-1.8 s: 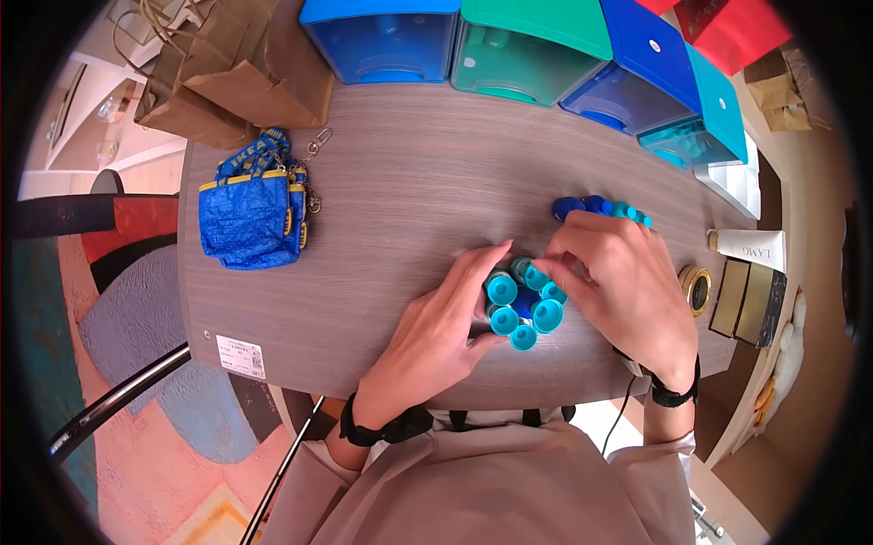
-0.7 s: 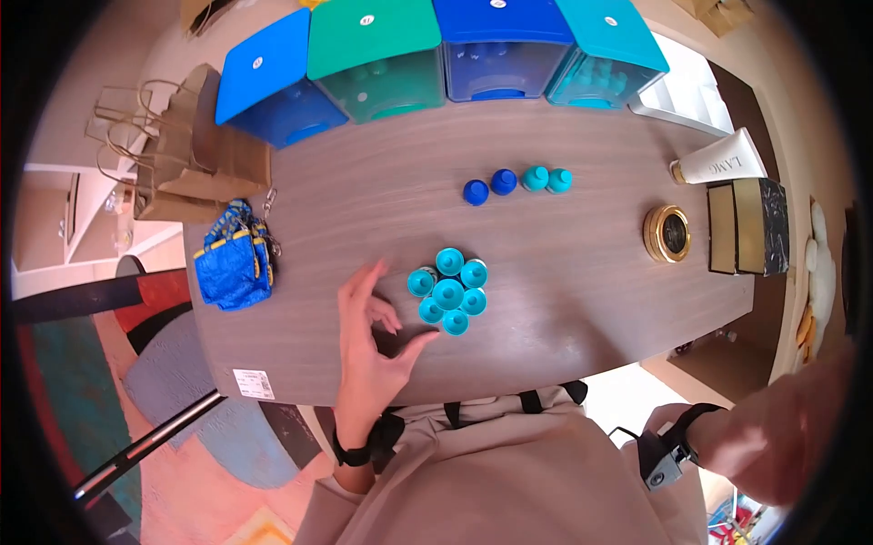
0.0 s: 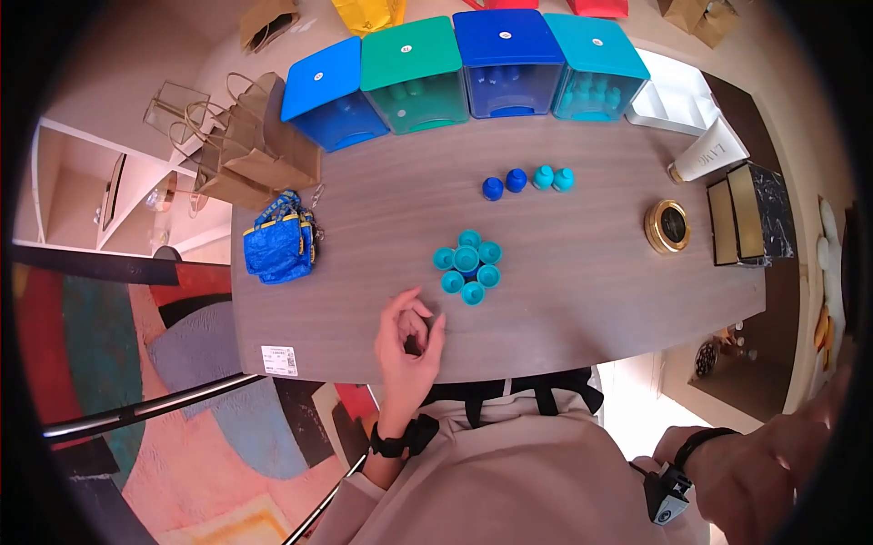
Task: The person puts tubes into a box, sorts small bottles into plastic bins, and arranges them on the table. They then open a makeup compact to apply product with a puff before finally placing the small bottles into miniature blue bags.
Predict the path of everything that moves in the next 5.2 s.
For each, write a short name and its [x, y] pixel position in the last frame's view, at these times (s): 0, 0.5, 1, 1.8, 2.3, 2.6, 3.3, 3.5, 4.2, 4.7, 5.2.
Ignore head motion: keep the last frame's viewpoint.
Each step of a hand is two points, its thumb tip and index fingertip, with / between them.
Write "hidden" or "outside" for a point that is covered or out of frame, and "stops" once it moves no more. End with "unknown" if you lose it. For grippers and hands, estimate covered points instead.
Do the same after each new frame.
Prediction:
gold and black makeup compact: [668, 226] [668, 226] [668, 226] [566, 336] [556, 343] [555, 343] [597, 330] [583, 332] stops
left hand: [440, 322]/[415, 289] [440, 318]/[417, 288] [440, 323]/[423, 298] [551, 390]/[539, 297] [553, 381]/[551, 301] [556, 378]/[545, 297] [581, 368]/[567, 282] [575, 363]/[567, 281] [574, 369]/[566, 286] [569, 362]/[573, 286] [565, 362]/[572, 298]

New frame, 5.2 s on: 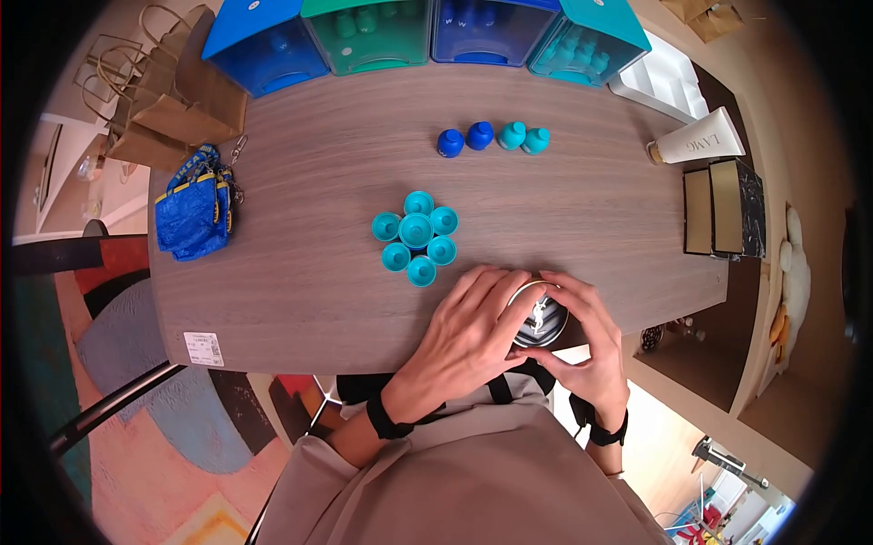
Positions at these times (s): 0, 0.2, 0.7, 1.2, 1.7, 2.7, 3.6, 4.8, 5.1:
round beige and black makeup puff: hidden hidden [538, 317] [536, 316] [535, 314] [610, 308] [599, 346] [564, 360] [590, 336]
left hand: [526, 349]/[542, 282] [521, 348]/[540, 281] [528, 346]/[534, 250] [529, 344]/[545, 249] [528, 345]/[554, 259] [532, 346]/[541, 277] [534, 343]/[536, 281] [529, 343]/[534, 280] [534, 344]/[527, 284]
right hand: [526, 351]/[544, 289] [529, 346]/[552, 284] [564, 287]/[559, 265] [584, 280]/[593, 258] [539, 328]/[553, 310] [600, 313]/[600, 296] [598, 352]/[577, 326] [557, 359]/[556, 351] [584, 338]/[593, 334]

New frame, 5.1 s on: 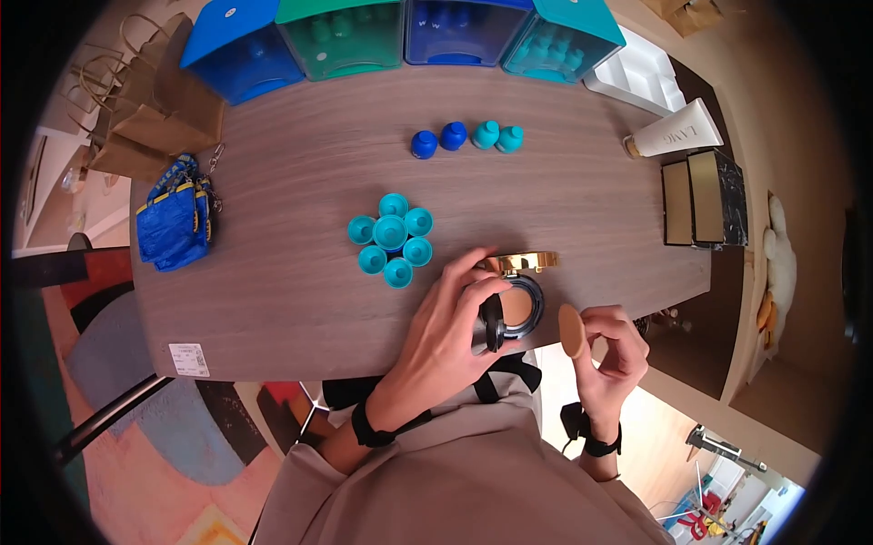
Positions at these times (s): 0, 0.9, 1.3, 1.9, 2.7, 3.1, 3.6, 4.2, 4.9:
round beige and black makeup puff: [572, 331] [535, 308] [530, 308] [514, 309] [593, 290] [569, 308] [513, 311] [517, 303] [518, 298]
right hand: [566, 333]/[575, 329] [536, 326]/[530, 300] [537, 322]/[532, 302] [534, 325]/[522, 306] [587, 300]/[589, 284] [572, 308]/[574, 299] [536, 317]/[525, 304] stops

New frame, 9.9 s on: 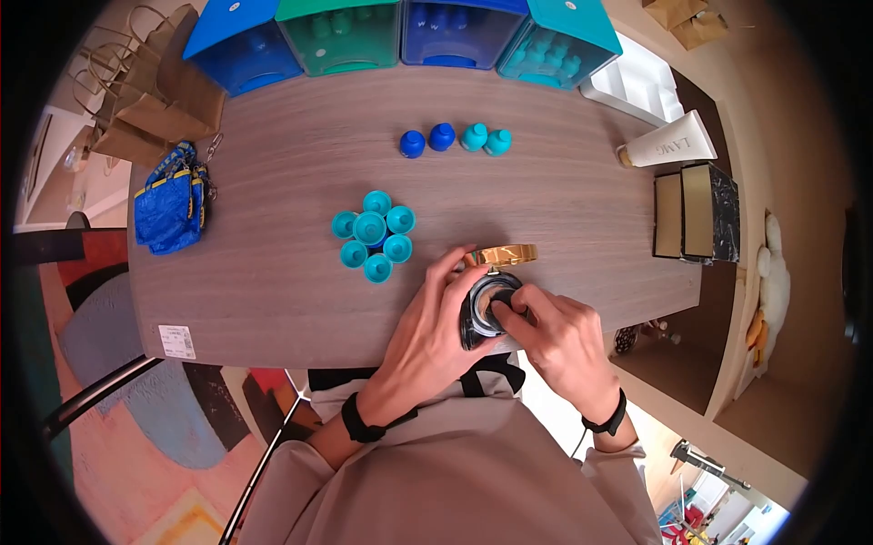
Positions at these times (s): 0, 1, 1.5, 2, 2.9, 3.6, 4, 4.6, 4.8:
right hand: [519, 330]/[507, 308] [517, 327]/[501, 312] [519, 327]/[504, 307] [522, 330]/[518, 319] [518, 329]/[500, 305] [516, 329]/[501, 304] [510, 317]/[501, 294] stops

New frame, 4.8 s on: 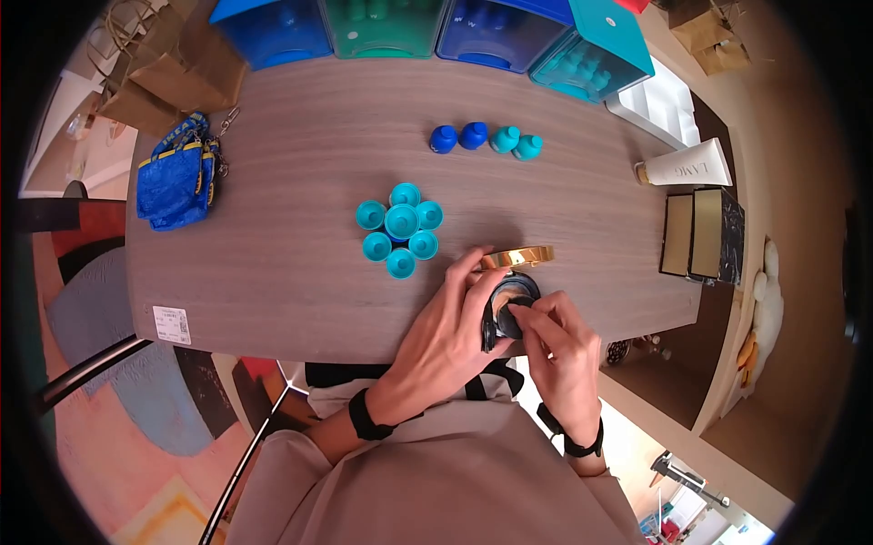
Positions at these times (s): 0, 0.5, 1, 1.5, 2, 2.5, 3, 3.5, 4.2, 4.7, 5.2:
round beige and black makeup puff: [513, 315] [518, 312] [510, 313] [509, 313] [521, 318] [520, 318] [519, 317] [523, 306] [516, 296] [514, 303] [514, 295]
right hand: [525, 326]/[517, 307] [530, 327]/[524, 307] [524, 328]/[513, 309] [533, 334]/[514, 312] [540, 339]/[526, 319] [537, 341]/[523, 320] [538, 340]/[523, 317] [545, 329]/[530, 307] [531, 316]/[523, 303] stops

